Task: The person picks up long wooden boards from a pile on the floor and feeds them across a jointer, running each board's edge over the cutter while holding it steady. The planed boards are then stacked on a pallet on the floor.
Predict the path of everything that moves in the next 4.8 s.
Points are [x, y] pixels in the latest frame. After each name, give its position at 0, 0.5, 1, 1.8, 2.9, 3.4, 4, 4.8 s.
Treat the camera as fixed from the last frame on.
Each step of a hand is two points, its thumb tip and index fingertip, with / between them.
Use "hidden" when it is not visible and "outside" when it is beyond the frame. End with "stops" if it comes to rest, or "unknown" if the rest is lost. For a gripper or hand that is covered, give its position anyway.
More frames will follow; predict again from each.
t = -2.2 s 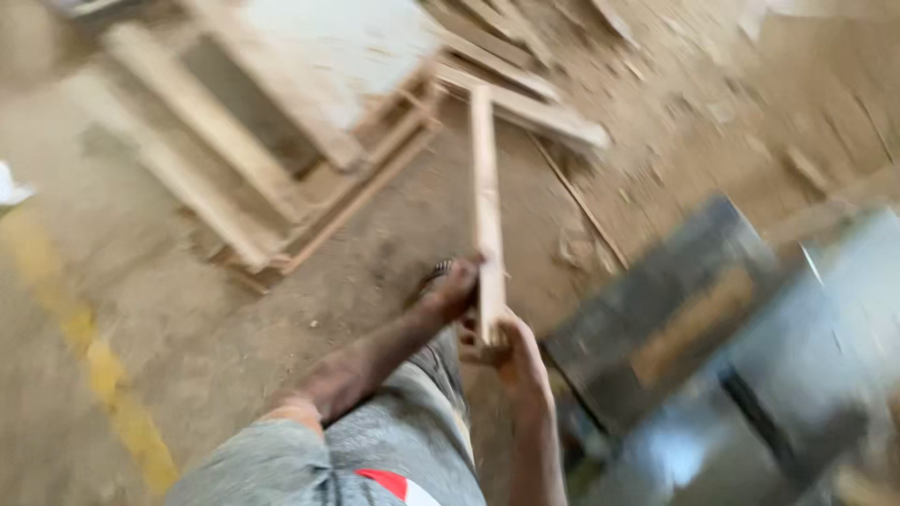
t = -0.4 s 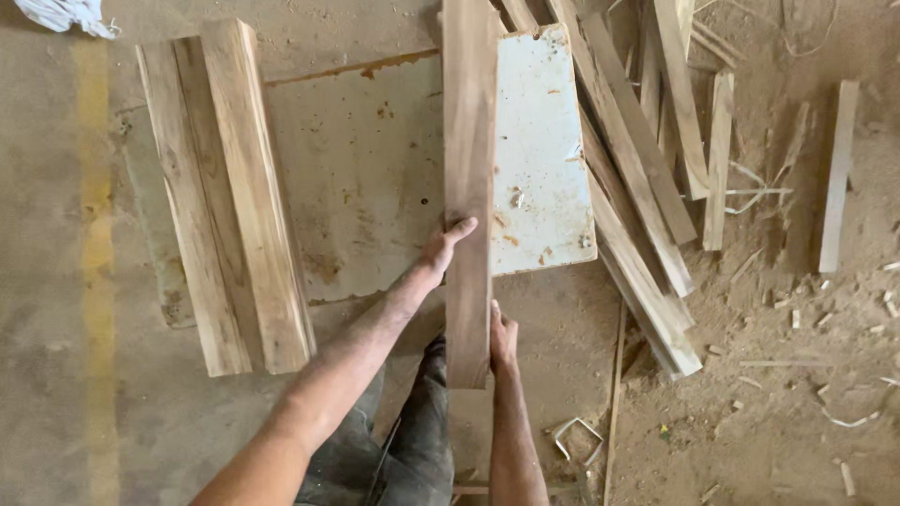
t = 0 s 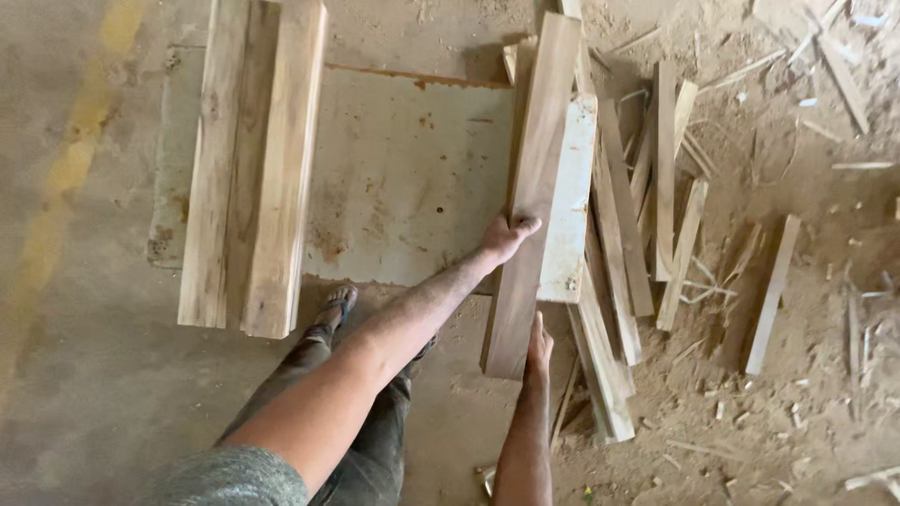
wooden board with a dark knot: [534, 197] [514, 412] stops
brown wooden boards: [508, 197] [528, 206] [528, 206] [528, 206] hidden hidden hidden hidden
tan wooden board: [285, 166] [285, 166] [288, 142] [189, 361] outside outside outside outside
left hand: [552, 213]/[543, 215] [341, 316]/[348, 311] [96, 271]/[109, 264] [198, 323]/[266, 326] outside outside outside outside
right hand: [538, 297]/[519, 307] [387, 381]/[397, 383] [276, 296]/[342, 283] [184, 478]/[182, 451] outside outside outside outside

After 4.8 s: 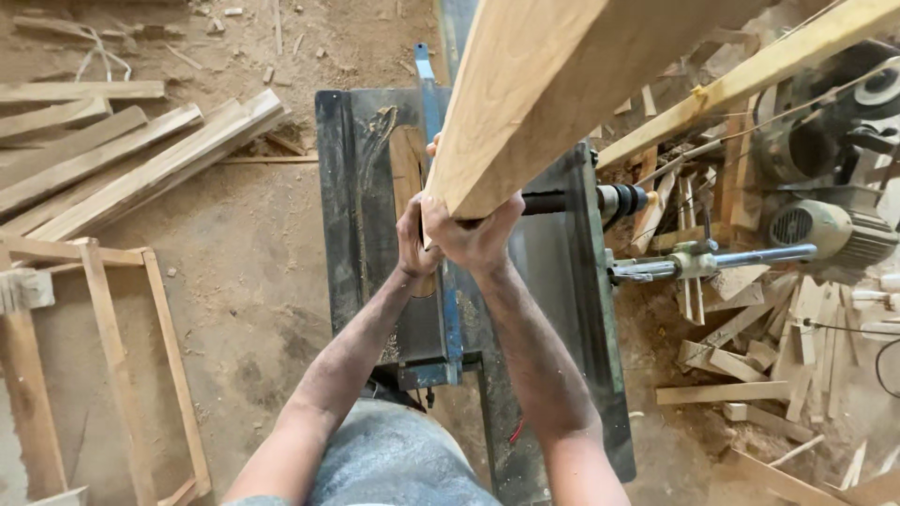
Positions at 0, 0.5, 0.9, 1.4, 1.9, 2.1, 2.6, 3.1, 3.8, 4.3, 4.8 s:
tan wooden board: [520, 105] [536, 70] [517, 32] outside [257, 137] [339, 145] [516, 172] [524, 118] [493, 31] outside [240, 169]
left hand: [449, 229]/[435, 190] [447, 220]/[433, 168] [450, 192]/[434, 146] [439, 123]/[419, 79] [436, 283]/[431, 262] [446, 261]/[442, 233] [457, 265]/[454, 235] [446, 227]/[434, 191] [449, 180]/[432, 137] [375, 30]/[377, 26] [197, 167]/[258, 180]
right hand: [432, 195]/[454, 143] [438, 166]/[459, 113] [436, 120]/[451, 74] [424, 1]/outside [339, 293]/[360, 157] [370, 267]/[411, 171] [439, 251]/[451, 209] [440, 192]/[456, 154] [436, 97]/[448, 62] [410, 30]/outside [227, 232]/[214, 138]

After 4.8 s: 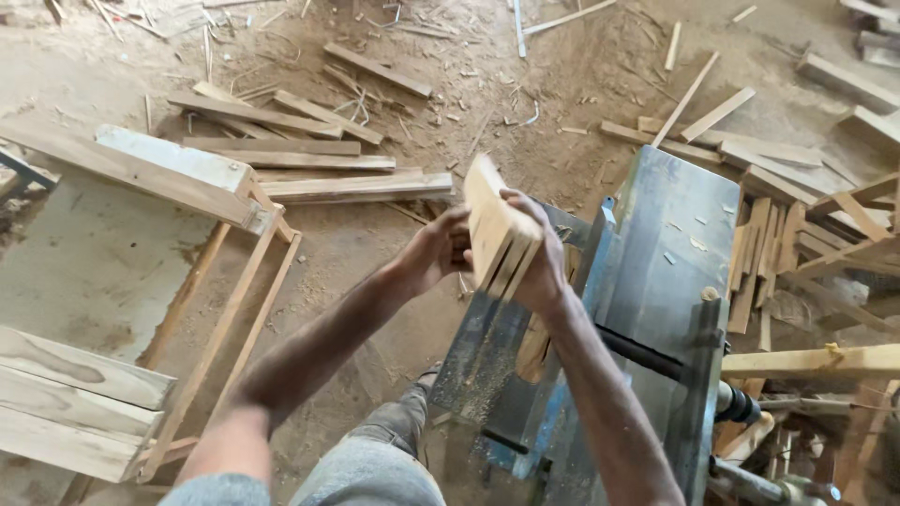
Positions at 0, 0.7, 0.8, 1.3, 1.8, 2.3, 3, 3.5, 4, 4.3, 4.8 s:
tan wooden board: [496, 228] [471, 234] [481, 230] [664, 301] [736, 324] [741, 276] [739, 213] [709, 161] [602, 211] [638, 260] [675, 281]
left hand: [465, 213]/[487, 239] [527, 417]/[537, 380] [542, 404]/[550, 369] [576, 396]/[581, 336] [579, 379]/[584, 327] [593, 348]/[592, 303] [608, 313]/[605, 274] [623, 259]/[619, 227] [575, 363]/[577, 338] [579, 377]/[578, 335] [579, 363]/[583, 332]
right hand: [471, 261]/[514, 205] [524, 362]/[625, 255] [543, 365]/[649, 271] [714, 316]/[776, 305] [704, 321]/[840, 339] [729, 283]/[785, 268] [761, 202]/[810, 180] [776, 110]/[797, 101] [645, 242]/[754, 165] [617, 297]/[695, 250] [667, 310]/[709, 271]

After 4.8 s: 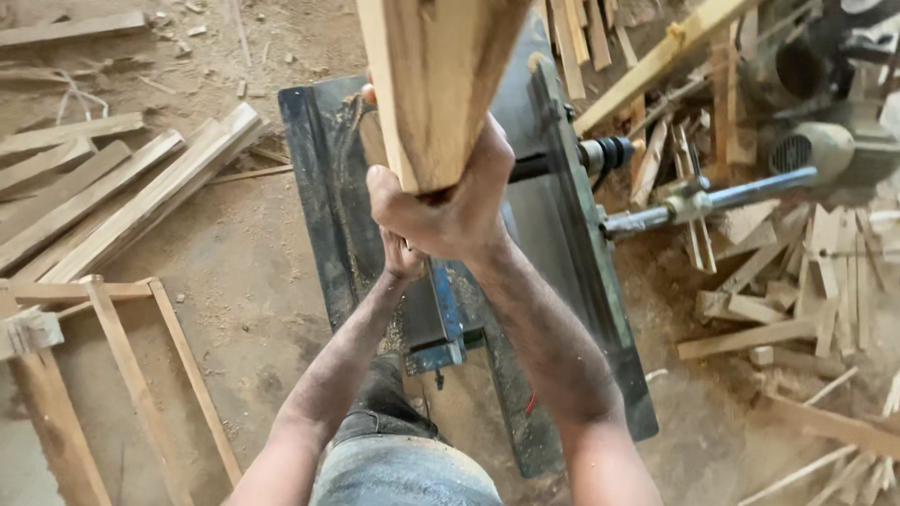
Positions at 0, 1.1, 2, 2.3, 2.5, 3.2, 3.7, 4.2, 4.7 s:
tan wooden board: [436, 98] outside [270, 198] [269, 320] [226, 367] [48, 416] [61, 439] stops
pale wooden board with looped grain: outside outside outside outside outside outside outside [116, 505] [50, 445]
left hand: [431, 236]/[425, 197] [412, 131]/[390, 95] [219, 228]/[250, 232] [224, 388]/[253, 367] [194, 451]/[229, 420] outside outside outside [132, 502]/[105, 469]
right hand: [390, 173]/[393, 93] outside [312, 266]/[310, 250] [258, 417]/[266, 412] [230, 481]/[238, 467] [86, 488]/[31, 453] outside [207, 473]/[169, 462] [256, 464]/[246, 407]

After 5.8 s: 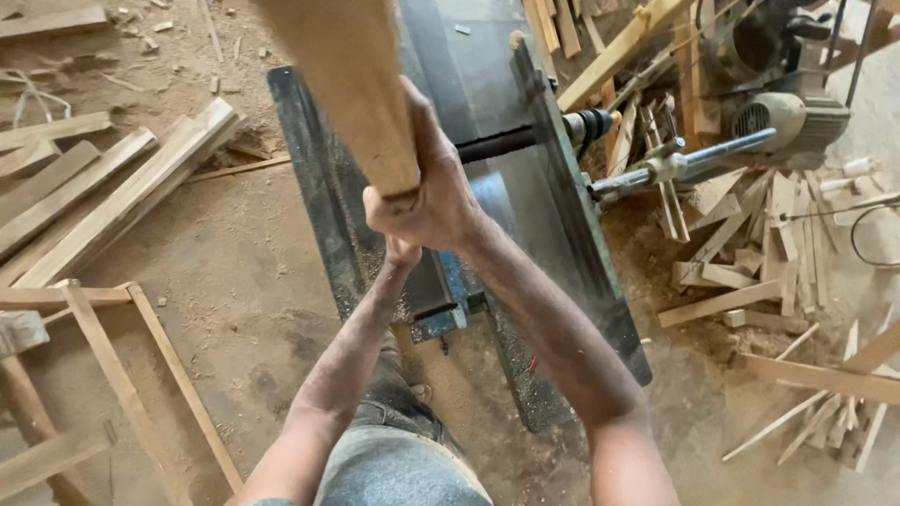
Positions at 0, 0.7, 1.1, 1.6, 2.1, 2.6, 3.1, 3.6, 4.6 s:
pale wooden board with looped grain: [359, 98] [438, 47] [460, 9] outside outside outside [324, 81] [460, 59] outside
left hand: [425, 205]/[412, 179] [423, 197]/[413, 157] [424, 179]/[396, 131] [420, 152]/[391, 104] [404, 81]/[380, 48] [381, 175]/[382, 140] [419, 195]/[400, 164] [435, 210]/[415, 160] [424, 160]/[398, 115]
right hand: [375, 188]/[388, 87] [405, 135]/[406, 88] [403, 106]/[402, 64] [396, 63]/[399, 19] outside outside [358, 174]/[379, 60] [415, 142]/[422, 84] [403, 63]/outside

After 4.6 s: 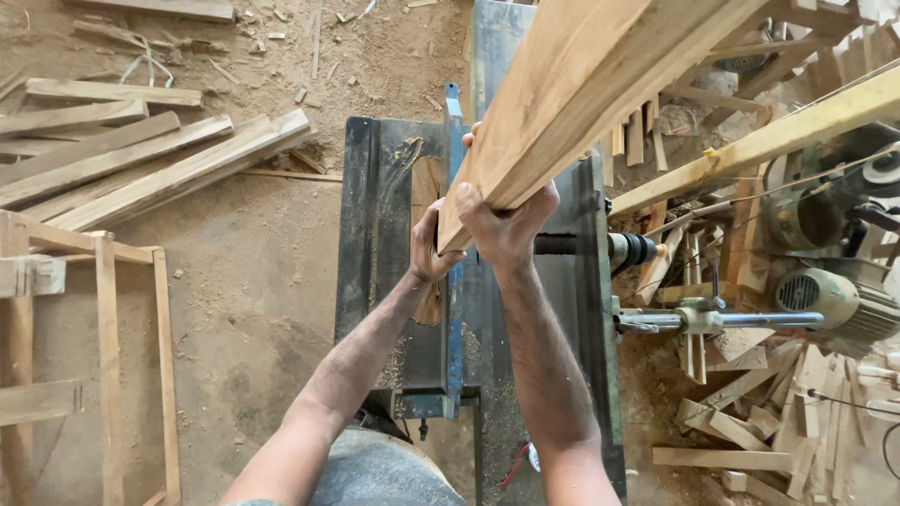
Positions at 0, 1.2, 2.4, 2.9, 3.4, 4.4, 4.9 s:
tan wooden board: [35, 402] [35, 402] [35, 402] outside outside outside outside
pale wooden board with looped grain: [555, 112] [308, 55] hidden hidden [140, 403] outside [389, 301]
left hand: [464, 253]/[453, 200] [331, 124]/[341, 108] [133, 427]/[175, 425] outside outside [327, 479]/[316, 436] [355, 411]/[373, 358]
right hand: [471, 185]/[500, 127] [345, 127]/[350, 84] unknown

